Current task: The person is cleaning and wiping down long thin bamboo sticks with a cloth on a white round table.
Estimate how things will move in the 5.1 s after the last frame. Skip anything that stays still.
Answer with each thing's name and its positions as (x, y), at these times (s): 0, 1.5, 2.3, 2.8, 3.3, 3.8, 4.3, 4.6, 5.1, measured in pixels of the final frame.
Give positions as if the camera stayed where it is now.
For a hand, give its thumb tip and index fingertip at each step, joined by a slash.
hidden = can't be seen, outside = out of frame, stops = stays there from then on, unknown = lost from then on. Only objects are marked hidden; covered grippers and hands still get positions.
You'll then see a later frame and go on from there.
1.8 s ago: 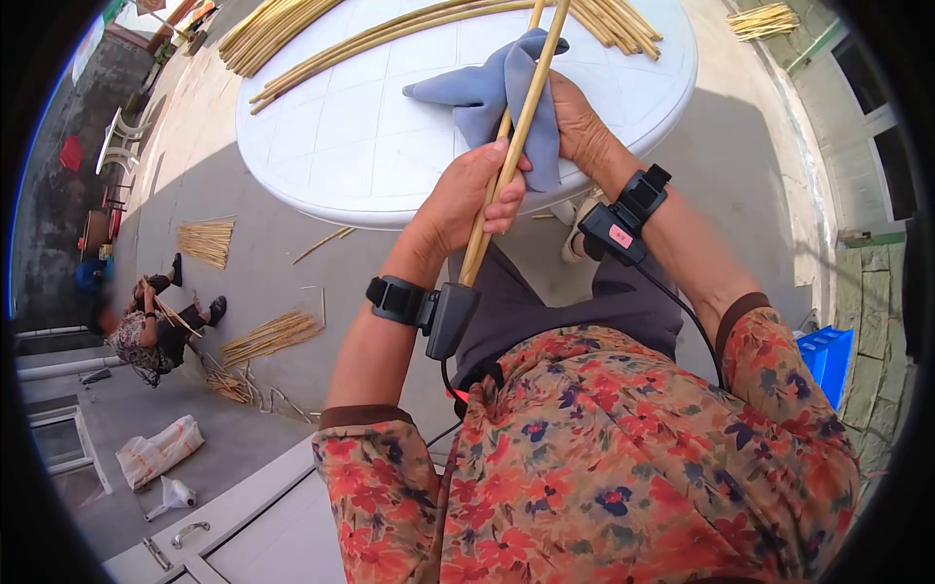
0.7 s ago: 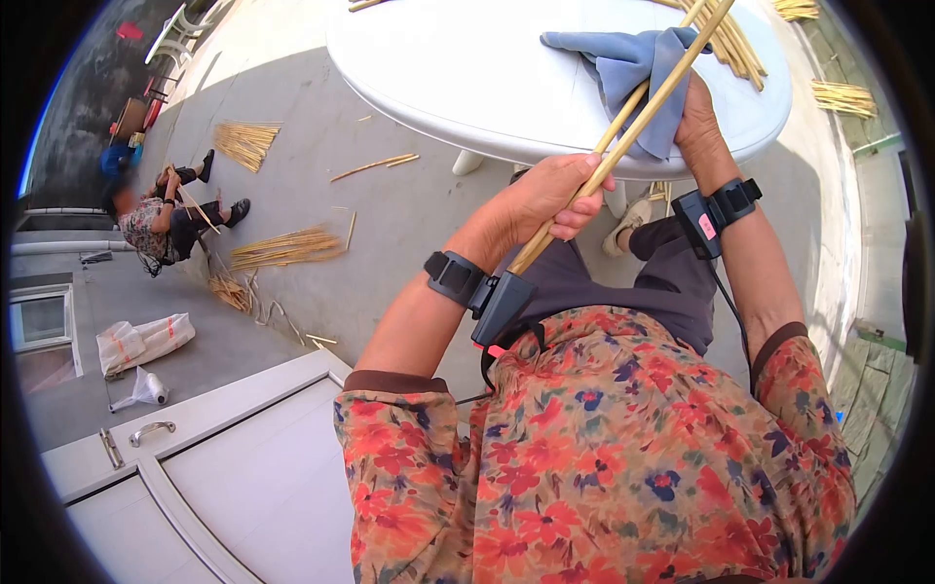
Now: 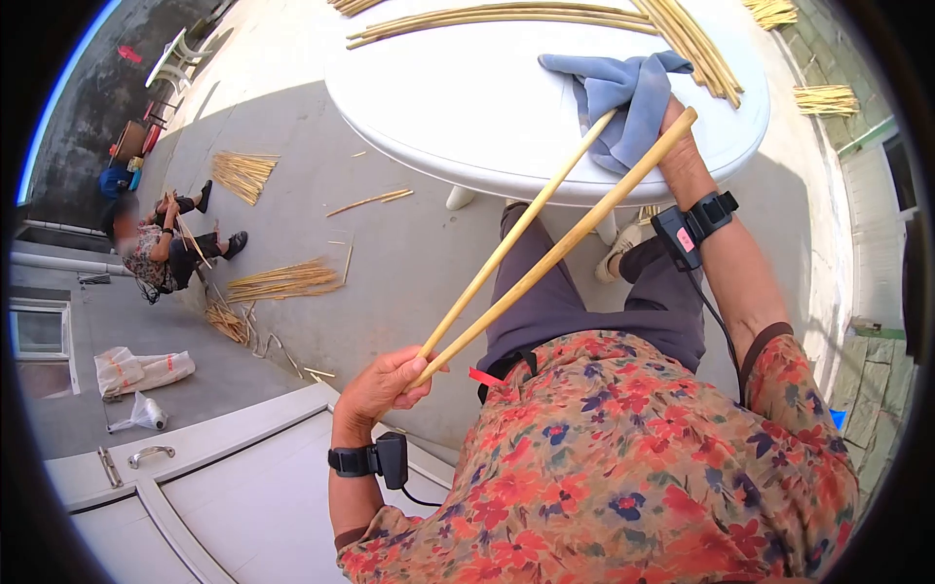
blue cloth: (625, 96) (620, 98) (621, 102) (631, 120) stops
pair of bamboo sticks: (541, 237) (565, 157) (533, 83) (638, 122) (640, 7) (683, 2) hidden hidden hidden
pair of bamboo sticks: (504, 19) (504, 19) (504, 19) (504, 19) (504, 19) (504, 19) (504, 19) (504, 19) (487, 27)
left hand: (425, 354)/(443, 367) (471, 280)/(483, 241) (446, 225)/(441, 192) (513, 162)/(529, 139) (566, 128)/(595, 84) (620, 171)/(629, 149) (613, 161)/(613, 147) (612, 161)/(611, 150) (630, 171)/(625, 159)
right hand: (649, 70)/(619, 68) (640, 73)/(622, 71) (657, 105)/(668, 115) (723, 125)/(722, 94) (750, 130)/(754, 120) (726, 59)/(726, 53) (715, 55)/(708, 46) (646, 34)/(636, 10) (628, 45)/(619, 19)

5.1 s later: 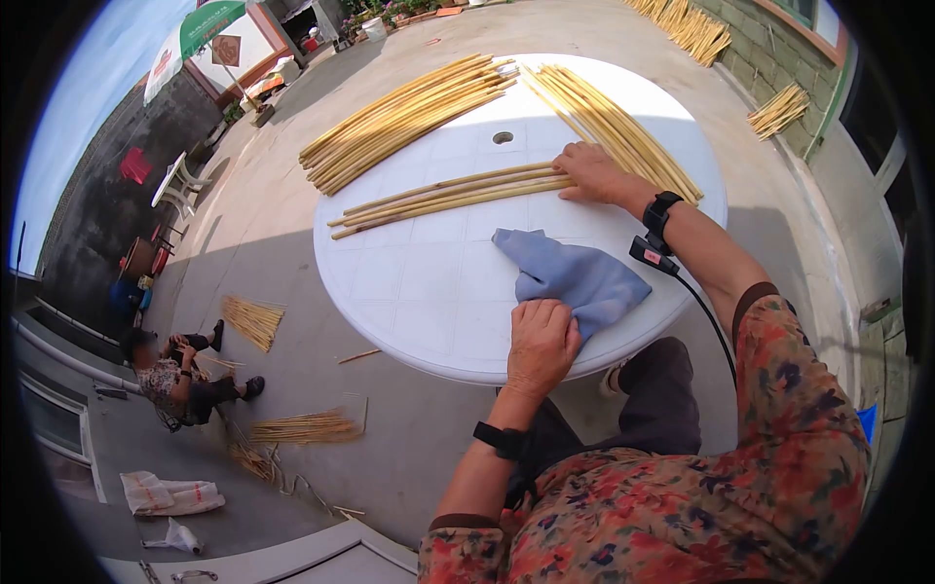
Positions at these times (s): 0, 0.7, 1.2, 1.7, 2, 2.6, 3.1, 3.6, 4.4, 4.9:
blue cloth: (573, 277) (573, 278) (540, 286) (479, 305) (484, 303) (489, 274) (487, 267) (463, 256) (446, 280) (489, 287)
pair of bamboo sticks: (450, 203) (465, 232) (483, 237) (484, 231) (467, 255) (460, 294) (484, 294) (533, 324) (595, 250) (491, 274)
pair of bamboo sticks: (446, 190) (461, 214) (501, 210) stops
left hand: (574, 320)/(568, 312) (568, 314)/(567, 306) (512, 313)/(519, 308) (436, 320)/(449, 295) (463, 305)/(477, 286) (462, 293)/(475, 280) (456, 269)/(467, 256) (432, 259)/(442, 247) (403, 280)/(419, 263) (470, 285)/(492, 270)
right hand: (565, 192)/(555, 166) (583, 231)/(569, 211) (590, 228)/(586, 223) (579, 262)/(584, 253) (553, 279)/(550, 266) (525, 332)/(530, 334) (543, 336)/(547, 338) (636, 384)/(631, 380) (689, 364)/(682, 360) (567, 327)/(558, 315)

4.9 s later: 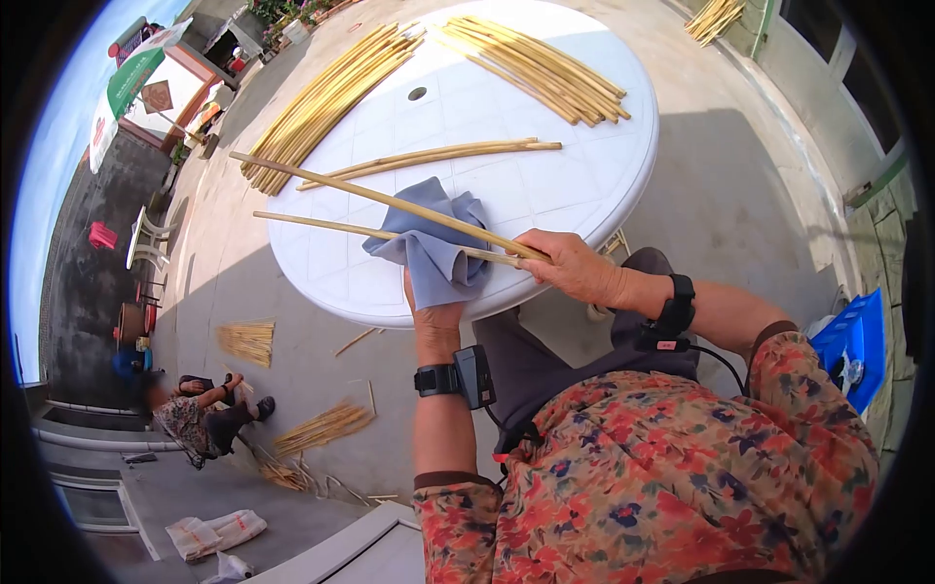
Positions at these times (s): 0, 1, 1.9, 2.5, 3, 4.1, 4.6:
blue cloth: (434, 241) (404, 235) (399, 253) (434, 255) (426, 260) (437, 244) (405, 242)
pair of bamboo sticks: (409, 223) (468, 263) (511, 186) (423, 236) (408, 254) (401, 246) (482, 263)
left hand: (408, 243)/(431, 222) (366, 240)/(382, 223) (404, 255)/(390, 229) (389, 277)/(407, 247) (457, 262)/(426, 243) (391, 242)/(409, 230) (359, 245)/(366, 238)
right hand: (524, 260)/(512, 251) (633, 305)/(624, 291) (673, 268)/(663, 276) (513, 262)/(503, 285) (502, 274)/(497, 307) (527, 294)/(515, 273) (656, 319)/(643, 300)

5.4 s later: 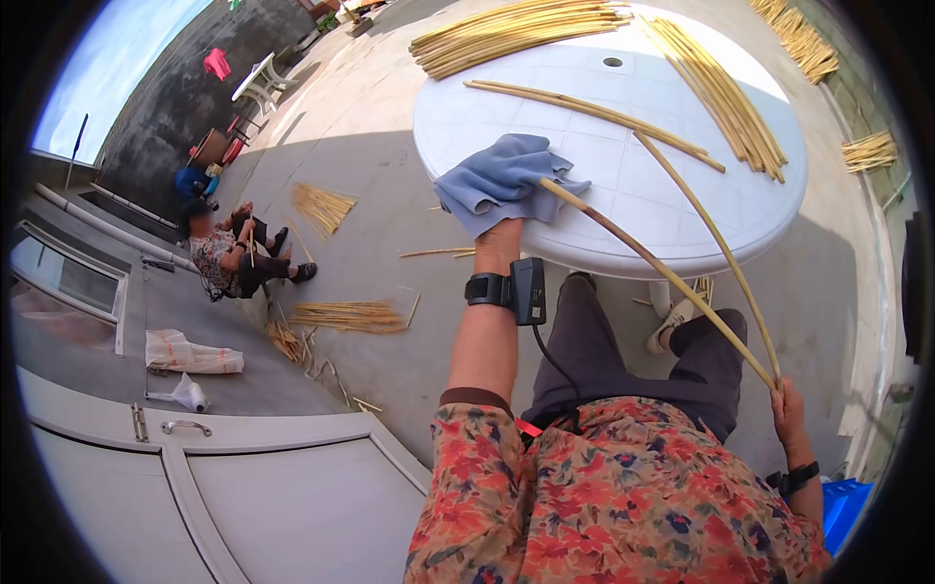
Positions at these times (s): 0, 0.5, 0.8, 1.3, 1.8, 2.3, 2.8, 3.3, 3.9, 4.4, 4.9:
blue cloth: (504, 181) (544, 197) (557, 202) (571, 192) (568, 182) (564, 181) (561, 186) (562, 184) (550, 174) (547, 185) (573, 187)
pair of bamboo sticks: (687, 260) (599, 153) (526, 172) (526, 164) (549, 189) (598, 232) (603, 236) (600, 236) (669, 270) (682, 170) (577, 173)
left hand: (465, 176)/(484, 159) (564, 207)/(553, 180) (555, 205)/(550, 185) (534, 170)/(546, 165) (528, 159)/(546, 155) (519, 160)/(539, 154) (520, 160)/(542, 155) (528, 166)/(539, 162) (507, 154)/(528, 146) (520, 178)/(539, 166) (535, 177)/(560, 168)
right hand: (773, 389)/(772, 381) (705, 282)/(698, 274) (624, 260)/(628, 248) (622, 274)/(632, 271) (650, 305)/(656, 296) (696, 362)/(696, 339) (696, 350)/(690, 334) (691, 358)/(691, 340) (741, 397)/(745, 377) (754, 345)/(752, 326) (673, 295)/(680, 256)

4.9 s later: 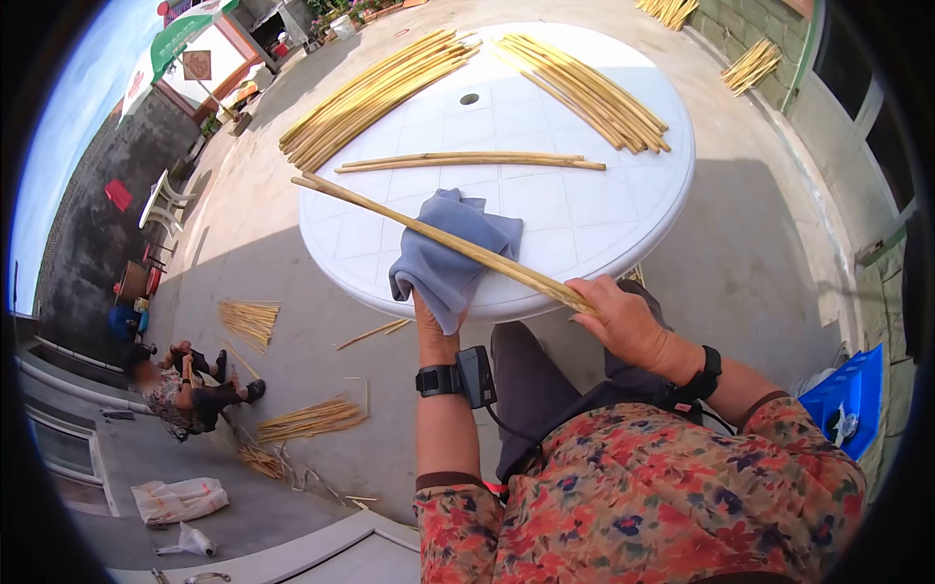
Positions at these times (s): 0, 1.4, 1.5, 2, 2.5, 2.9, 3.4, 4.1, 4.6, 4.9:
blue cloth: (454, 251) (462, 240) (458, 240) (446, 251) (451, 251) (470, 246) (462, 244) (444, 239) (458, 249) (488, 248)
pair of bamboo sticks: (450, 241) (498, 269) (535, 277) (615, 228) (472, 220) (433, 245) (463, 264) (599, 317) (612, 183) (482, 223)
left hand: (414, 257)/(437, 236) (425, 222)/(459, 200) (420, 227)/(452, 204) (396, 260)/(417, 235) (417, 249)/(439, 231) (421, 235)/(437, 224) (413, 236)/(431, 220) (401, 244)/(418, 221) (405, 254)/(428, 230) (451, 242)/(471, 228)
right hand: (581, 316)/(573, 279) (636, 335)/(629, 312) (671, 339)/(664, 322) (737, 344)/(734, 332) (607, 307)/(599, 281) (568, 320)/(557, 292) (624, 325)/(606, 298) (736, 369)/(730, 355) (724, 334)/(716, 327) (609, 308)/(600, 312)

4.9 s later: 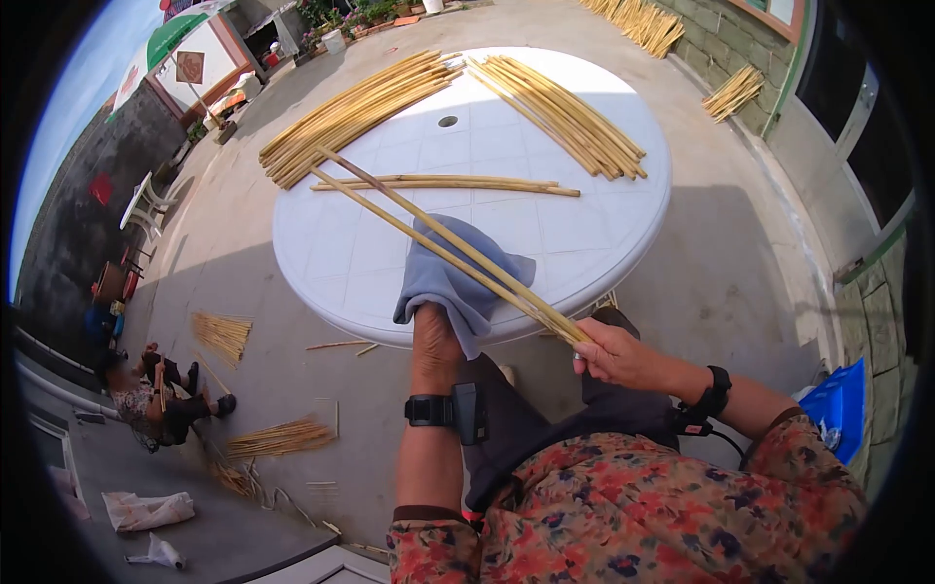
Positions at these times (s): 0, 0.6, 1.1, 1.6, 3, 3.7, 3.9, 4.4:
blue cloth: (459, 274) (489, 278) (527, 284) (480, 273) (486, 276) (434, 275) (435, 264) (405, 275)
pair of bamboo sticks: (453, 248) (463, 227) (585, 293) (630, 274) (456, 252) (486, 286) (526, 298) (581, 282)
left hand: (422, 267)/(443, 253) (467, 258)/(473, 250) (526, 316)/(527, 304) (460, 302)/(464, 294) (452, 256)/(463, 243) (394, 245)/(413, 237) (399, 239)/(416, 236) (348, 271)/(371, 247)
right hand: (580, 337)/(571, 341) (600, 318)/(588, 297) (651, 277)/(645, 267) (714, 270)/(705, 262) (527, 314)/(529, 305) (611, 362)/(601, 337) (649, 383)/(642, 359) (692, 367)/(683, 348)

